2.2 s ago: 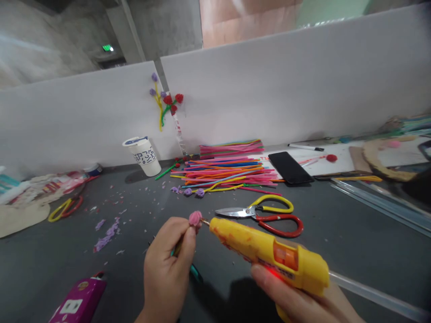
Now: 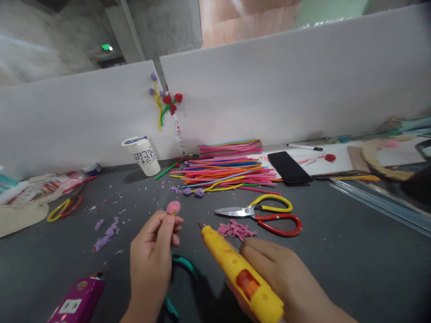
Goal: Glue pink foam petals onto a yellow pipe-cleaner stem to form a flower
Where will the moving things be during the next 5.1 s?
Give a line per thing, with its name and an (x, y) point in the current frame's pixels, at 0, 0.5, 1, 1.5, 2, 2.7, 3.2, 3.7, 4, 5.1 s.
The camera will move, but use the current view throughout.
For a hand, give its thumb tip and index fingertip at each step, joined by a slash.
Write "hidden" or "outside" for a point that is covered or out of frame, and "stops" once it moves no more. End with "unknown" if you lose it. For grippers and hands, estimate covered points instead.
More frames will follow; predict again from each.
yellow hot glue gun: (244, 278) (228, 289) stops
pink flower on yellow pipe-cleaner stem: (174, 211) (193, 214) (205, 220) (218, 231) (214, 229) (213, 226) (212, 226) (222, 235) (228, 242) (230, 245)
small pink foam petal: hidden hidden hidden (226, 248) (226, 247) (224, 246) (227, 246) (233, 245) stops
left hand: (175, 217)/(182, 226) (200, 224)/(203, 231) (211, 230)/(214, 240) (228, 245)/(222, 254) (227, 240)/(224, 249) (228, 236)/(226, 252) (226, 238)/(225, 253) (223, 240)/(229, 255) (227, 250)/(238, 256) (228, 255)/(238, 269)
right hand: (236, 277)/(244, 284) (237, 255)/(236, 252) (226, 234)/(224, 242) (228, 249)/(231, 257) (229, 247)/(232, 254) (226, 246)/(231, 253) (229, 245)/(231, 251) (239, 237)/(244, 249) (237, 240)/(240, 252) (240, 254)/(235, 251)

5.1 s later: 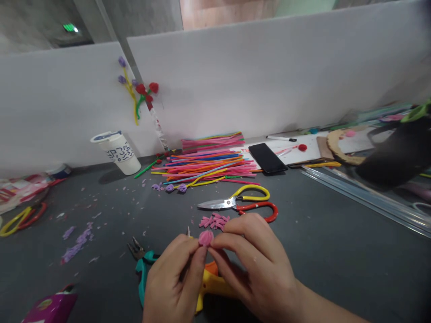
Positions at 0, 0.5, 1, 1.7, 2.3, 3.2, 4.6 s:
pink flower on yellow pipe-cleaner stem: (206, 240) (205, 244) (205, 252) (212, 227) (206, 242) (208, 247) (212, 250)
left hand: (205, 249)/(215, 261) (200, 251)/(210, 260) (204, 253)/(215, 247) (207, 242)/(202, 211) (207, 244)/(215, 230) (210, 247)/(218, 233) (211, 252)/(217, 244)
right hand: (216, 247)/(210, 245) (224, 243)/(218, 246) (213, 257)/(206, 242) (206, 229)/(203, 243) (199, 238)/(194, 250) (198, 245)/(193, 255) (201, 253)/(197, 265)

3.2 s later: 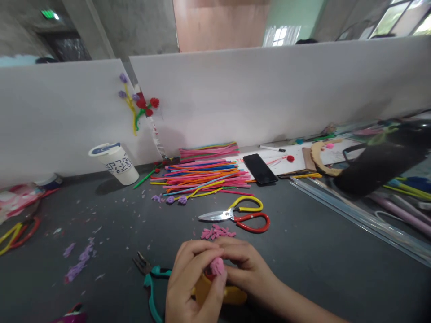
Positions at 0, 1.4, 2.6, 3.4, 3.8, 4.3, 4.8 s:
pink flower on yellow pipe-cleaner stem: (218, 267) (221, 270) (222, 271) (226, 273) (226, 273) (220, 266) (215, 265)
left hand: (219, 267)/(226, 256) (220, 271)/(226, 265) (221, 272)/(226, 265) (219, 277)/(227, 268) (220, 275)/(229, 271) (216, 267)/(221, 265) (218, 264)/(219, 259)
right hand: (209, 268)/(203, 274) (213, 274)/(208, 283) (228, 266)/(230, 270) (231, 272)/(230, 268) (230, 270)/(231, 269) (213, 267)/(209, 268) (215, 266)/(215, 275)

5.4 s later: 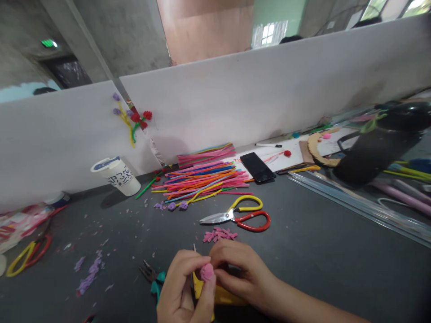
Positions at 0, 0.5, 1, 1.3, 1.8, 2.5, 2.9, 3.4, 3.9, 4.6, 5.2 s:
pink flower on yellow pipe-cleaner stem: (207, 273) (207, 251) (205, 250) (205, 250) (206, 254) (207, 253) (209, 261) (220, 298) (218, 296) (218, 292) (217, 281)
left hand: (209, 268)/(213, 268) (203, 254)/(206, 248) (207, 252)/(207, 249) (206, 254)/(208, 250) (208, 255)/(208, 252) (212, 256)/(213, 253) (216, 268)/(216, 263) (223, 297)/(229, 284) (224, 310)/(227, 282) (217, 292)/(225, 278) (218, 283)/(221, 273)
right hand: (212, 270)/(211, 279) (221, 272)/(220, 279) (224, 275)/(222, 279) (222, 274)/(221, 278) (221, 270)/(222, 279) (220, 269)/(223, 281) (219, 267)/(221, 279) (218, 285)/(218, 290) (214, 297)/(214, 306) (212, 294)/(211, 304) (215, 287)/(211, 292)

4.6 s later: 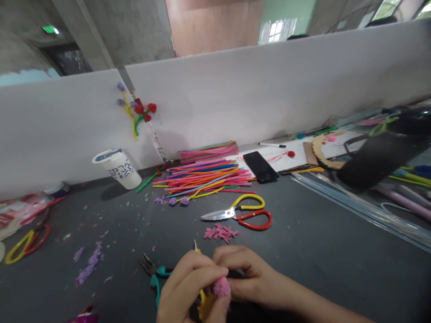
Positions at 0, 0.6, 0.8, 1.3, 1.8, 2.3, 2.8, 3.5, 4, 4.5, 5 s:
yellow hot glue gun: (206, 301) (206, 301) (206, 301) (206, 301) (206, 301) (206, 301) (206, 294) (201, 296) (214, 294) stops
pink flower on yellow pipe-cleaner stem: (222, 288) (221, 278) (223, 252) (201, 238) (201, 236) (203, 233) (179, 229) (183, 226) (186, 225) (204, 240) (208, 242)
small pink foam petal: hidden hidden hidden hidden hidden hidden hidden hidden hidden (228, 247) (225, 263)
left hand: (221, 289)/(230, 276) (222, 280)/(227, 270) (224, 271)/(227, 260) (214, 248)/(211, 251) (209, 240)/(207, 232) (215, 244)/(214, 243) (186, 232)/(183, 237) unknown
right hand: (215, 290)/(213, 300) (219, 283)/(214, 288) (220, 271)/(217, 276) (215, 260)/(209, 268) (218, 260)/(212, 272) (214, 257)/(208, 269) (223, 304)/(212, 286) (211, 292)/(211, 275) (231, 234)/(228, 223) (226, 244)/(228, 247) (225, 263)/(228, 264)

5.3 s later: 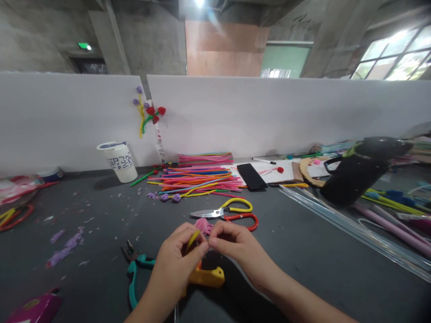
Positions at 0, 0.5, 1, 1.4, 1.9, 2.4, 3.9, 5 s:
pink flower on yellow pipe-cleaner stem: (200, 229) (200, 231) (196, 230) (179, 215) (178, 217) (183, 218) (197, 224) (184, 216)
small pink foam petal: (207, 240) (208, 242) (209, 242) (209, 246) (210, 253) stops
small pink foam petal: hidden hidden hidden hidden hidden (204, 227) (206, 240) (205, 243)
left hand: (209, 243)/(207, 253) (210, 246)/(206, 260) (207, 243)/(203, 254) (191, 223)/(194, 235) (190, 220)/(194, 234) (197, 231)/(198, 230) (211, 238)/(203, 249) (197, 225)/(196, 239)
right hand: (207, 241)/(213, 246) (210, 246)/(213, 250) (213, 241)/(213, 242) (212, 246)/(213, 249) (215, 233)/(214, 237) (205, 226)/(202, 227) (207, 241)/(211, 244) (208, 241)/(210, 246)

